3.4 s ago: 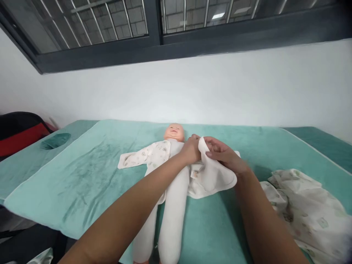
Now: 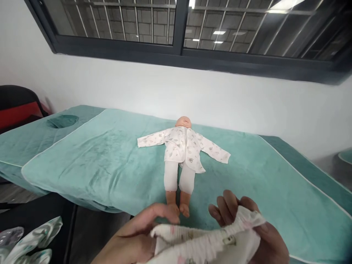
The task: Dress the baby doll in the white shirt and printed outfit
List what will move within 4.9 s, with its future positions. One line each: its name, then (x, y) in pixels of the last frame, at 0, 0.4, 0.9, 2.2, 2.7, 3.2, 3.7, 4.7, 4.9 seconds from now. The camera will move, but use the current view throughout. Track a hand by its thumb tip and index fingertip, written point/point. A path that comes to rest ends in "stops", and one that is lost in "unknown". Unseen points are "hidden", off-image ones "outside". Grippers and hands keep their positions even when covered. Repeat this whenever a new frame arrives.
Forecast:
printed baby pants: (203, 245) (192, 230) (185, 233) (188, 233) (185, 223) (194, 215) (184, 197) (187, 190) (188, 189)
left hand: (160, 238)/(168, 219) (188, 212)/(188, 205) (193, 200)/(195, 204) (196, 222)/(196, 220) (188, 207)/(191, 209) (195, 189)/(193, 191) (191, 157)/(188, 158) (189, 157)/(193, 153) (195, 159)/(195, 155)
right hand: (259, 222)/(255, 229) (205, 214)/(212, 209) (198, 223)/(192, 222) (200, 207)/(190, 207) (194, 206)/(193, 211) (204, 192)/(200, 192) (205, 168)/(197, 164) (206, 167)/(201, 162) (206, 160)/(204, 159)

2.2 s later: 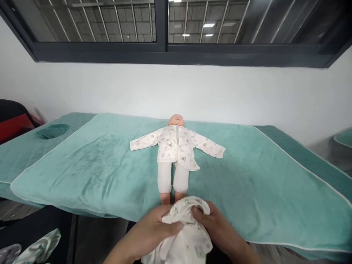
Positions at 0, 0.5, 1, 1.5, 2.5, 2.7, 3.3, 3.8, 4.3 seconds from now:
printed baby pants: (184, 233) (183, 224) (192, 214) (181, 197) (185, 189) (186, 187) (187, 181) (185, 174) (179, 176)
left hand: (185, 224)/(188, 221) (179, 208)/(183, 209) (186, 189)/(185, 191) (182, 156)/(179, 157) (180, 156)/(185, 151) (186, 158)/(186, 154) (191, 147)/(189, 140) (182, 147)/(178, 151) (181, 146)/(177, 151)
right hand: (191, 207)/(182, 208) (188, 205)/(187, 210) (197, 190)/(194, 190) (196, 166)/(189, 162) (198, 164)/(194, 159) (199, 157)/(197, 156) (195, 148)/(190, 142) (188, 140)/(186, 139) (183, 149)/(175, 150)

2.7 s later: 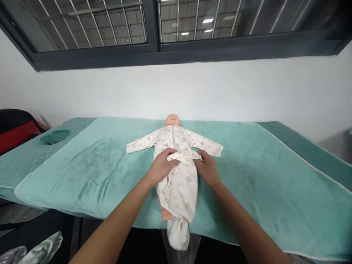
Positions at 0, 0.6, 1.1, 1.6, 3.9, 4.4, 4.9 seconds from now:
printed baby pants: (179, 191) (178, 184) (175, 177) (170, 179) (162, 208) stops
left hand: (178, 160)/(178, 156) (181, 149)/(181, 142) (171, 150)/(168, 153) (172, 148)/(168, 154) unknown
right hand: (194, 158)/(192, 157) (187, 149)/(182, 144) (180, 142)/(179, 141) (174, 151)/(167, 152) (164, 184)/(164, 181) (160, 189)/(160, 184) (158, 191)/(163, 187)

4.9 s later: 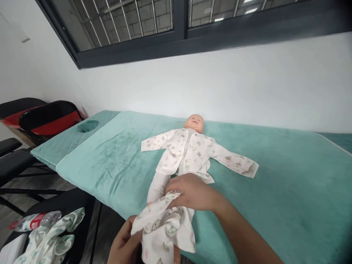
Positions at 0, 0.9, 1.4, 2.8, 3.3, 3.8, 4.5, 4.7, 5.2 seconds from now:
white baby shirt: (188, 153) (184, 145) (204, 152) stops
printed baby pants: (165, 227) (165, 199) (165, 199) (155, 199) (157, 194) (172, 183) (175, 184) stops
baby doll: (183, 163) (183, 163) (183, 163) (183, 163) (183, 163) (183, 163) (188, 149) stops
right hand: (165, 207)/(172, 202) (191, 158)/(190, 153) (237, 151)/(236, 154) (189, 181)/(188, 182) (204, 180)/(206, 185) (200, 143)/(206, 149) (201, 154)/(207, 160) (203, 158)/(204, 158) (203, 157)/(205, 153)

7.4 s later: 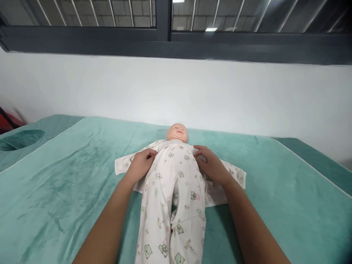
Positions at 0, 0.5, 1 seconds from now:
left hand: (155, 157)/(159, 158) (160, 175)/(166, 163) (166, 160)/(166, 153)

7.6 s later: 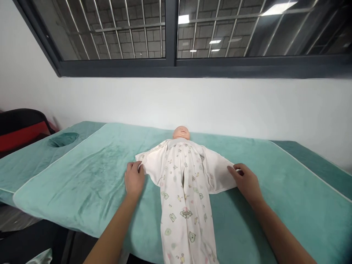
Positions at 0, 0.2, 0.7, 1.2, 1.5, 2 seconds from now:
white baby shirt: (212, 167) (209, 163) (194, 168) (191, 166) (189, 166) (184, 167)
left hand: (142, 166)/(142, 162) (142, 165)/(142, 165) (143, 164)/(144, 168) (154, 156)/(155, 162) (153, 159)/(154, 164) (139, 158)/(143, 162)
right hand: (229, 166)/(233, 171) (223, 149)/(222, 156) (190, 149)/(189, 152) (186, 147)/(183, 144) (167, 149)/(171, 147) (167, 144)/(170, 144)

